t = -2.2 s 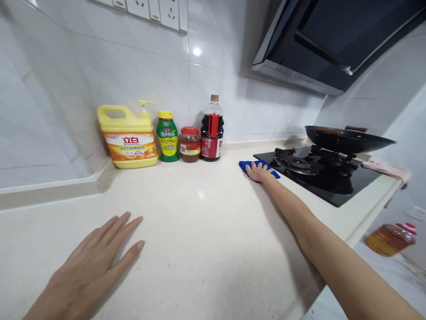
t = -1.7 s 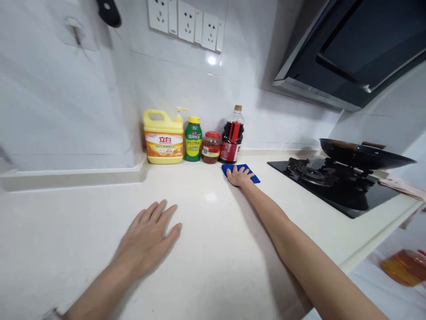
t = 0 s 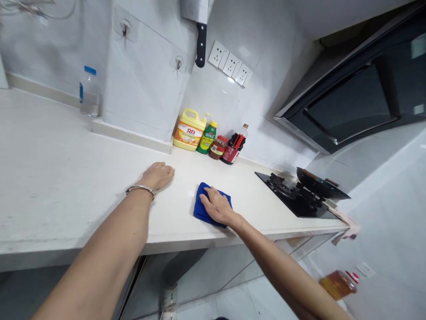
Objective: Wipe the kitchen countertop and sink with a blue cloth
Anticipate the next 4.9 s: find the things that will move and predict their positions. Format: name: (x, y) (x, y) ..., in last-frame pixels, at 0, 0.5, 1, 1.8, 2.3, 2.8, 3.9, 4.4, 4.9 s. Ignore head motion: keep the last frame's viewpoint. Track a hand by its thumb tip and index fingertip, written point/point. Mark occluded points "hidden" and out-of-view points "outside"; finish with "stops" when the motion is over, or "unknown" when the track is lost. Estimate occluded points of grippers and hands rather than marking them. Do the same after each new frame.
blue cloth: (212, 204) (215, 208) (227, 212) (276, 209) (263, 197) (211, 176) (207, 213) (255, 211) (246, 194)
right hand: (201, 194)/(204, 189) (202, 203)/(201, 192) (217, 210)/(210, 198) (272, 205)/(266, 198) (257, 189)/(256, 191) (203, 169)/(204, 169) (193, 210)/(192, 196) (249, 204)/(245, 197) (232, 185)/(234, 184)

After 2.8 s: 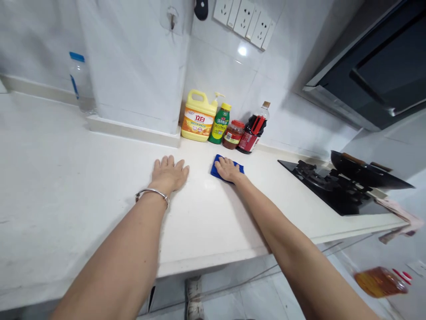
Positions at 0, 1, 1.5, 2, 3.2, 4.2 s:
blue cloth: (226, 169) (226, 222) (284, 210) (270, 188) (200, 189) (227, 210)
left hand: (186, 166)/(182, 162) (185, 163)/(181, 163) (182, 174)/(180, 166) (176, 166)/(176, 164) (195, 165)/(195, 163) (241, 210)/(233, 198)
right hand: (216, 162)/(218, 161) (208, 220)/(205, 199) (277, 202)/(269, 193) (253, 179)/(254, 177) (172, 189)/(177, 168) (197, 225)/(192, 195)

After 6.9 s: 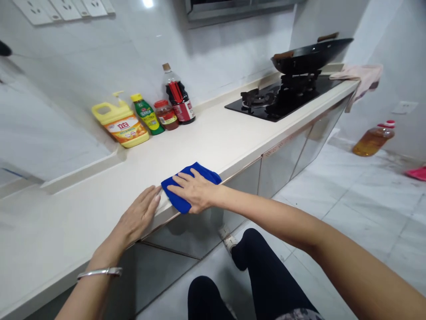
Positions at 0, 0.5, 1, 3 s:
blue cloth: (188, 186) (268, 224) (256, 165) (240, 194)
left hand: (156, 197)/(157, 188) (198, 188)/(193, 170) (196, 188)/(195, 167) (201, 191)/(197, 169)
right hand: (188, 212)/(168, 187) (269, 210)/(268, 213) (252, 165)/(255, 161) (234, 191)/(239, 191)

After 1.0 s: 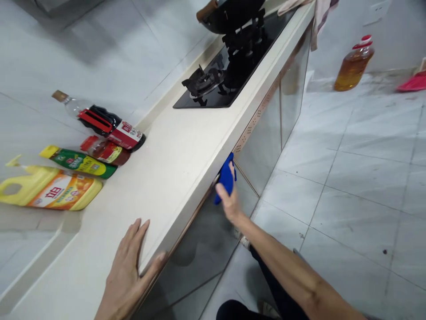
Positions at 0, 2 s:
blue cloth: (226, 179) (229, 208)
right hand: (217, 187)/(225, 171) (220, 209)/(228, 201)

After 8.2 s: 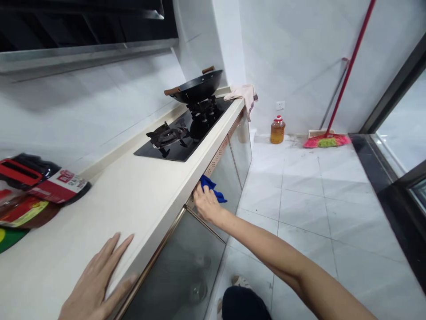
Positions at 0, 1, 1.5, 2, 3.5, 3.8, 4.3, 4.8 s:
blue cloth: (210, 188) (175, 260) (182, 240) (184, 229) outside outside outside outside
right hand: (201, 205)/(193, 189) (163, 301)/(155, 261) (186, 262)/(171, 245) (184, 246)/(179, 222) outside outside outside unknown

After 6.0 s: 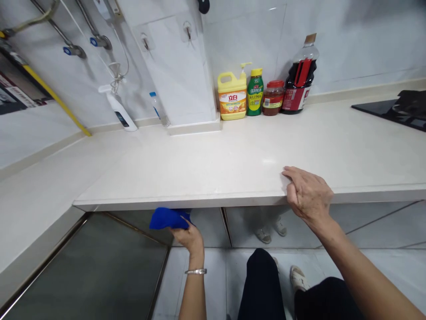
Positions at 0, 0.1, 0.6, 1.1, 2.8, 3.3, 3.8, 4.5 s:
blue cloth: (174, 221) (170, 220) (184, 217) (206, 216) hidden (217, 217) (228, 216) (225, 218)

